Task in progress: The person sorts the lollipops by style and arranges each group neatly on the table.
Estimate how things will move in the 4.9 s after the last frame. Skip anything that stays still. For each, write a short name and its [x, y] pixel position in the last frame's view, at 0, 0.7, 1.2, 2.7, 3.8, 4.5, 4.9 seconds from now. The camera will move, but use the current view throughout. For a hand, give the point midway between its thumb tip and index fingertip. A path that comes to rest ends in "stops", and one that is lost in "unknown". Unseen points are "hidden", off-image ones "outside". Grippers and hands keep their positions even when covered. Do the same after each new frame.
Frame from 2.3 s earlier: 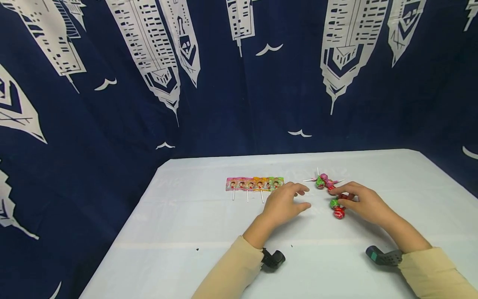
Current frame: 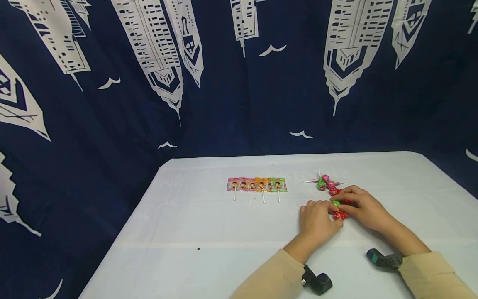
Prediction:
red round lollipop: [340, 216] [337, 218] [317, 220] [242, 201] [227, 204] stops
left hand: [345, 216] [342, 217] [324, 220] [248, 199] [232, 202] stops

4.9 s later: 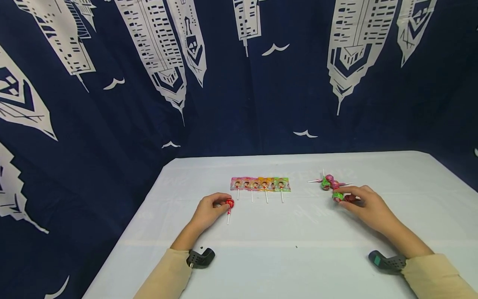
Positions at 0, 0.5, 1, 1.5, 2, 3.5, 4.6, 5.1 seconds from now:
green round lollipop: [338, 197] [336, 195] [335, 195] [317, 196] [294, 195] [243, 205] [238, 206] [238, 205]
right hand: [343, 198] [339, 194] [336, 195] [321, 193] [298, 194] [248, 202] stops

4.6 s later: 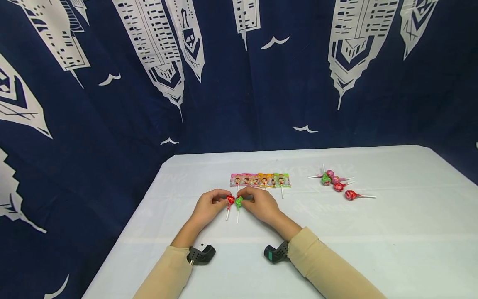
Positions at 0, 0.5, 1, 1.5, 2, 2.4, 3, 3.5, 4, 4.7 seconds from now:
right hand: [244, 199] [244, 199] [248, 191] [272, 167] [302, 158] [317, 162] [328, 170] [331, 177] stops

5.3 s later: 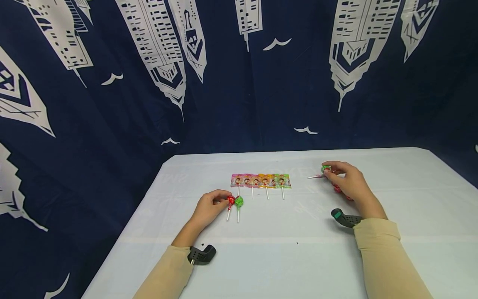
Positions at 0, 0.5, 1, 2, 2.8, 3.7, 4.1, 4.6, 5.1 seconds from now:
green round lollipop: [326, 169] [320, 166] [312, 167] [300, 168] [283, 175] [259, 193] [254, 199] [250, 200] [248, 202]
right hand: [328, 168] [325, 164] [317, 163] [305, 163] [286, 174] [264, 191] [259, 197] [254, 200] [253, 201]

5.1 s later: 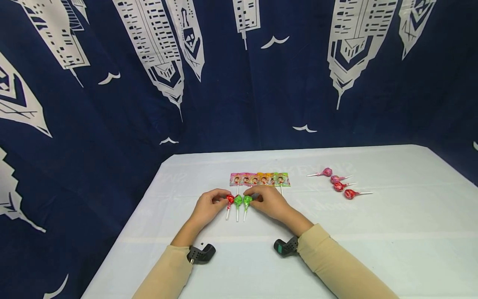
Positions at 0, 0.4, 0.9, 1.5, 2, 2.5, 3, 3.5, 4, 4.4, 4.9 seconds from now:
right hand: [252, 199] [253, 198] [254, 190] [265, 175] [282, 164] [299, 157] [317, 153] [330, 155] [332, 164] [332, 167] [331, 170]

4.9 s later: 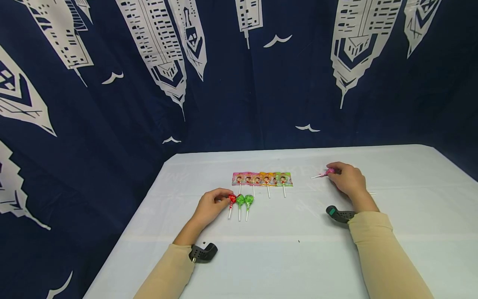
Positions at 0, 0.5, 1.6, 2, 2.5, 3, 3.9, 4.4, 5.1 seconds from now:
pink round lollipop: [329, 171] [329, 172] [323, 164] [310, 166] [296, 172] [283, 181] [267, 196] [262, 200] [257, 201]
right hand: [334, 170] [334, 170] [328, 161] [315, 165] [301, 170] [288, 178] [272, 195] [267, 198] [262, 200]

